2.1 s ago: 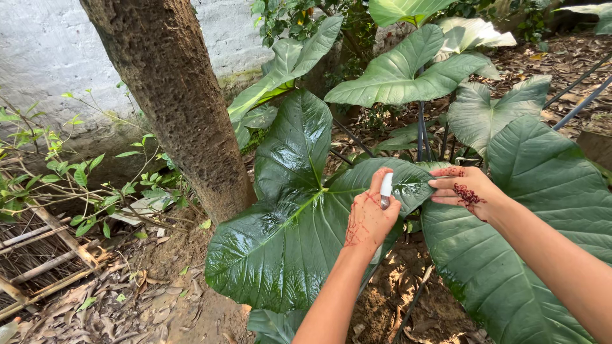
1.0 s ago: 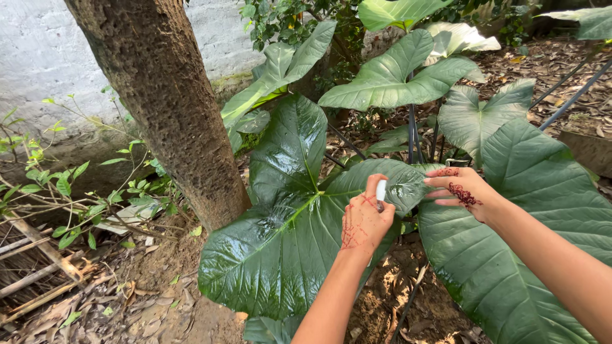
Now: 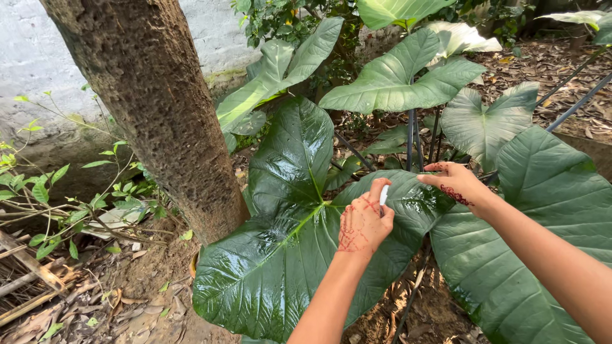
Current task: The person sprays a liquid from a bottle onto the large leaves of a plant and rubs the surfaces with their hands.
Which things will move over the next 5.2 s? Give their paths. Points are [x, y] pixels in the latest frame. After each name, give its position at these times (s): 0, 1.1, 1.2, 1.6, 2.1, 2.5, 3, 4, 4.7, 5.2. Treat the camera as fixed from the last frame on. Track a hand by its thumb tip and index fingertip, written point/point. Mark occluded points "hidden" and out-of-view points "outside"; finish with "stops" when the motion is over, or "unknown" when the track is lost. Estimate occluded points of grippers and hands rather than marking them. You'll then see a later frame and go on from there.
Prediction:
clear spray bottle with white nozzle: [379, 220] [384, 213] [386, 213] [399, 208] [397, 203] [384, 200] [351, 204] [363, 206] [368, 220] [364, 229]
left hand: [384, 207]/[386, 182] [387, 205]/[389, 176] [391, 204]/[392, 176] [404, 207]/[406, 180] [402, 194]/[401, 171] [387, 193]/[386, 171] [354, 199]/[350, 176] [365, 196]/[363, 176] [370, 212]/[368, 193] [366, 219]/[363, 201]
right hand: [421, 178]/[425, 171] [429, 179]/[431, 176] [428, 183]/[429, 180] [431, 186]/[433, 191] [439, 183]/[439, 189] [437, 184]/[441, 193] [422, 178]/[424, 181] [427, 178]/[427, 182] [429, 179]/[429, 183] [431, 185]/[433, 188]

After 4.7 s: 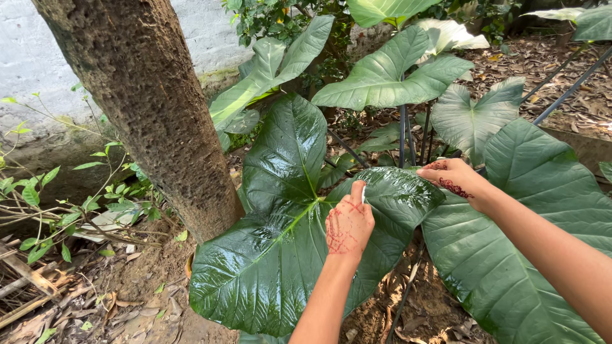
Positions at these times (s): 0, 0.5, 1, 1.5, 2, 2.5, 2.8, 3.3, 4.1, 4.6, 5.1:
clear spray bottle with white nozzle: [361, 212] [357, 221] [377, 233] [392, 236] [404, 225] [400, 227] [397, 229] [393, 231] [367, 267] [351, 286] [335, 298]
left hand: [362, 205]/[360, 186] [358, 211]/[355, 194] [382, 224]/[378, 206] [397, 227]/[393, 206] [410, 213]/[406, 191] [416, 203]/[410, 184] [418, 201]/[412, 185] [398, 224]/[394, 205] [367, 254]/[361, 236] [353, 273]/[343, 250] [337, 285]/[331, 267]
right hand: [420, 172]/[420, 176] [421, 178]/[423, 180] [429, 182]/[435, 174] [436, 188]/[441, 179] [442, 185]/[443, 181] [451, 181]/[448, 179] [453, 182]/[450, 180] [446, 186]/[445, 184] [440, 206]/[442, 192] [432, 215]/[435, 201] [415, 249]/[423, 235]

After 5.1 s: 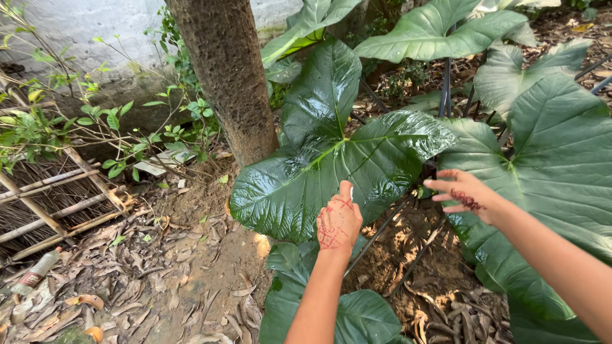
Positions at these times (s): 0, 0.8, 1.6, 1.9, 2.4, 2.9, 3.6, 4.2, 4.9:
clear spray bottle with white nozzle: [348, 214] hidden hidden hidden [303, 237] [354, 198] [421, 164] [414, 163] [418, 153]
left hand: [351, 204]/[348, 189] [336, 229]/[333, 218] [321, 245]/[317, 230] [316, 244]/[312, 231] [306, 210]/[294, 201] [356, 161]/[347, 169] [357, 181]/[345, 171] [353, 199]/[342, 173] [353, 205]/[343, 180]
right hand: [426, 183]/[438, 178] [403, 207]/[415, 203] [391, 217]/[417, 207] [392, 217]/[406, 211] [381, 227]/[383, 222] [344, 206]/[360, 154] [396, 152]/[396, 124] [391, 150]/[394, 123] [401, 135]/[408, 110]

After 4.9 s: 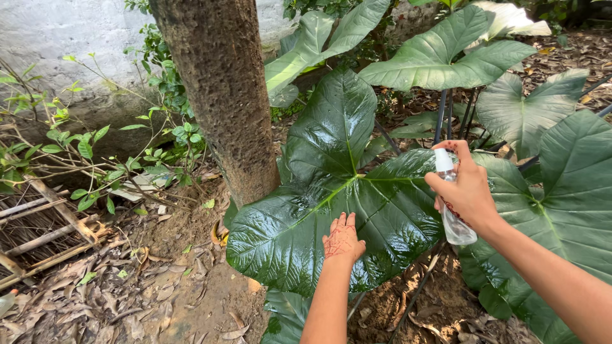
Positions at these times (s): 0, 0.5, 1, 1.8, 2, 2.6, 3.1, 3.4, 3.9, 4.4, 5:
clear spray bottle with white nozzle: [452, 199] [464, 239] [470, 247] [455, 266] [451, 268] [432, 247] [412, 236] [398, 243] [380, 240] [383, 236] [380, 245]
left hand: [364, 243]/[351, 214] [369, 250]/[355, 218] [370, 253]/[355, 220] [357, 267]/[356, 235] [353, 266]/[353, 233] [348, 257]/[346, 224] [344, 257]/[341, 225] [335, 262]/[335, 231] [329, 261]/[324, 228] [328, 259]/[325, 227] [313, 274]/[309, 244]
right hand: [431, 178]/[438, 150] [440, 214]/[441, 189] [444, 226]/[441, 198] [428, 243]/[422, 216] [422, 246]/[416, 219] [409, 225]/[406, 201] [391, 214]/[389, 190] [373, 222]/[372, 199] [349, 211]/[353, 200] [355, 204]/[358, 194] [351, 214]/[355, 206]

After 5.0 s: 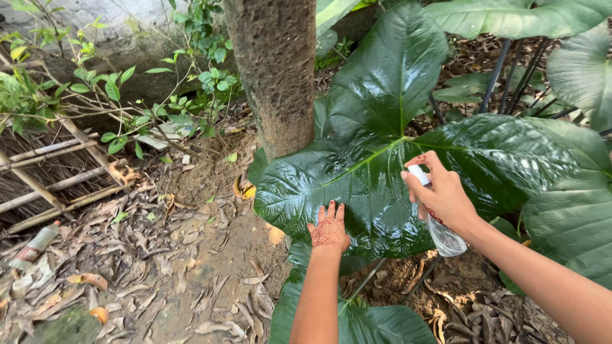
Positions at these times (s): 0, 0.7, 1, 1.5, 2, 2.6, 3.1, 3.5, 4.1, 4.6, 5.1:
clear spray bottle with white nozzle: [435, 213] [387, 222] [372, 218] [360, 187] [362, 184] [352, 190] [336, 187] [359, 179] [388, 176] [406, 154] [403, 142]
left hand: [343, 235]/[341, 205] [320, 242]/[315, 209] [311, 234]/[307, 202] [302, 208]/[285, 178] [291, 184]/[284, 189] [295, 194]/[283, 171] [287, 188]/[275, 165] [285, 189]/[276, 165] [294, 189]/[278, 161] [353, 184]/[344, 147] [350, 147]/[329, 121]
right hand: [405, 176]/[408, 167] [357, 201]/[356, 183] [344, 199]/[344, 181] [332, 163]/[341, 149] [332, 171]/[339, 149] [326, 170]/[329, 155] [310, 167]/[312, 153] [335, 155]/[338, 142] [365, 152]/[367, 138] [384, 124]/[391, 111] [383, 107]/[396, 97]

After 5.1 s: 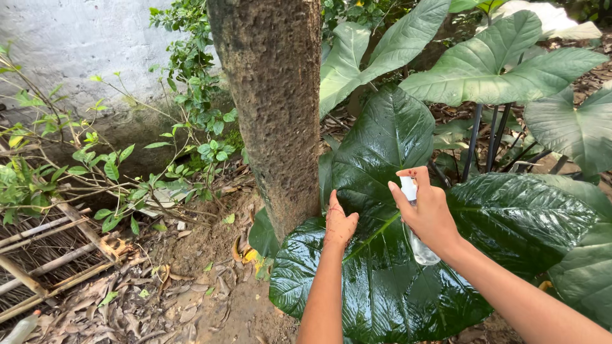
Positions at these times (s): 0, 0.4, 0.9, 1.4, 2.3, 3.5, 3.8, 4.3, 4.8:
clear spray bottle with white nozzle: [418, 222] [420, 219] [414, 251] [399, 227] [404, 253] [441, 220] [467, 188] [471, 168] [472, 180]
left hand: [355, 215]/[330, 189] [355, 214]/[333, 188] [349, 223]/[334, 194] [383, 229]/[382, 223] [367, 244]/[336, 214] [374, 204]/[355, 176] [390, 186]/[369, 157] [384, 174]/[360, 146] [387, 176]/[363, 148]
right hand: [392, 188]/[403, 176] [397, 185]/[405, 176] [388, 215]/[395, 208] [382, 193]/[397, 182] [384, 231]/[389, 208] [422, 190]/[426, 172] [446, 157]/[450, 139] [449, 140]/[451, 124] [448, 153]/[449, 137]

